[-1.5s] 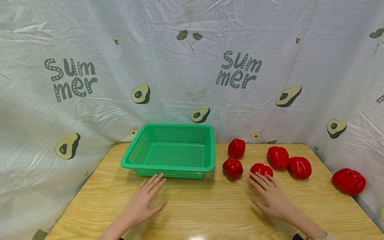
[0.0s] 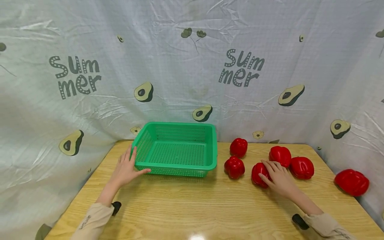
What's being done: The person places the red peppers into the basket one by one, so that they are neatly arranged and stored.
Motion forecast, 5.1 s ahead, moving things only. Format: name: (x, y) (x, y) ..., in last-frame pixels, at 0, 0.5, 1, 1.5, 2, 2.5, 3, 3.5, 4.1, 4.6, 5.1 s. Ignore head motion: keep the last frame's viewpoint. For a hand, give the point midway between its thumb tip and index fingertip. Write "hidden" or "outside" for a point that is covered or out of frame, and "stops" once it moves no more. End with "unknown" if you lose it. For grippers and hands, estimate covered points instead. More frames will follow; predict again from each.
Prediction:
red bell pepper: (261, 175) (261, 175) (260, 178) (260, 181) (258, 175) (251, 164) (226, 148) (205, 135) (200, 141) stops
right hand: (258, 169) (258, 169) (254, 176) (254, 177) (252, 174) (242, 163) (218, 146) (198, 133) (193, 140) stops

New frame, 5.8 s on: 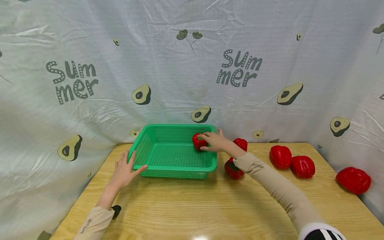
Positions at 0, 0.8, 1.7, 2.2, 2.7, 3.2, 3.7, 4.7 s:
red bell pepper: (234, 169) (234, 169) (234, 169) (234, 168) (235, 170) (236, 167) (235, 161) (211, 144)
right hand: (196, 142) (216, 156) (233, 168) (233, 169) (234, 171) (234, 167) (231, 161) (205, 142)

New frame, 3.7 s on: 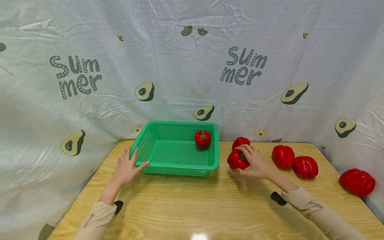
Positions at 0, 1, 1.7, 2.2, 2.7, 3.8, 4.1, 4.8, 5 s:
red bell pepper: (238, 160) (214, 142) (203, 143) (202, 146) (201, 151) stops
right hand: (234, 160) (208, 140) (197, 143) (195, 146) (194, 151) (198, 149) (200, 150) (229, 145) (235, 144)

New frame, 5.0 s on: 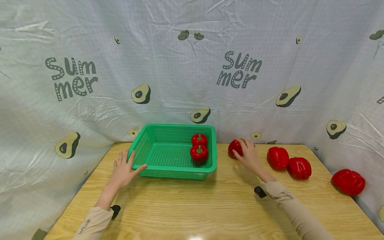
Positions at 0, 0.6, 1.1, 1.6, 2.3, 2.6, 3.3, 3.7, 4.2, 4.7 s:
red bell pepper: (236, 149) (237, 149) (237, 149) (236, 149) (237, 151) (238, 152) (236, 147) (229, 143) (212, 137) (191, 137)
right hand: (231, 145) (236, 146) (235, 145) (235, 147) (232, 150) (235, 151) (231, 147) (225, 143) (205, 137) (186, 135)

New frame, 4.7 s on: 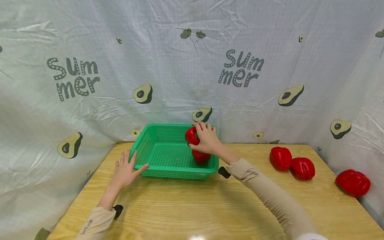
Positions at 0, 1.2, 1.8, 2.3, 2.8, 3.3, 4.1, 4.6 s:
red bell pepper: (193, 137) (184, 135) (184, 141) stops
right hand: (188, 134) (179, 134) (176, 143) (179, 144) (179, 142) (178, 142) (185, 137) (200, 149)

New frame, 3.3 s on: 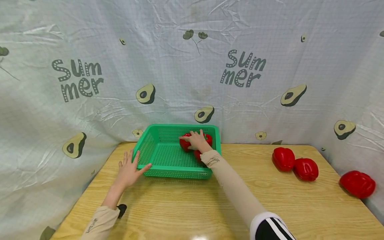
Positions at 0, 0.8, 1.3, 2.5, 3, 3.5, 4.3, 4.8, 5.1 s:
right hand: (181, 142) (187, 137) (202, 149) (262, 162) (277, 153) (281, 151) (276, 157) (273, 164) (272, 167)

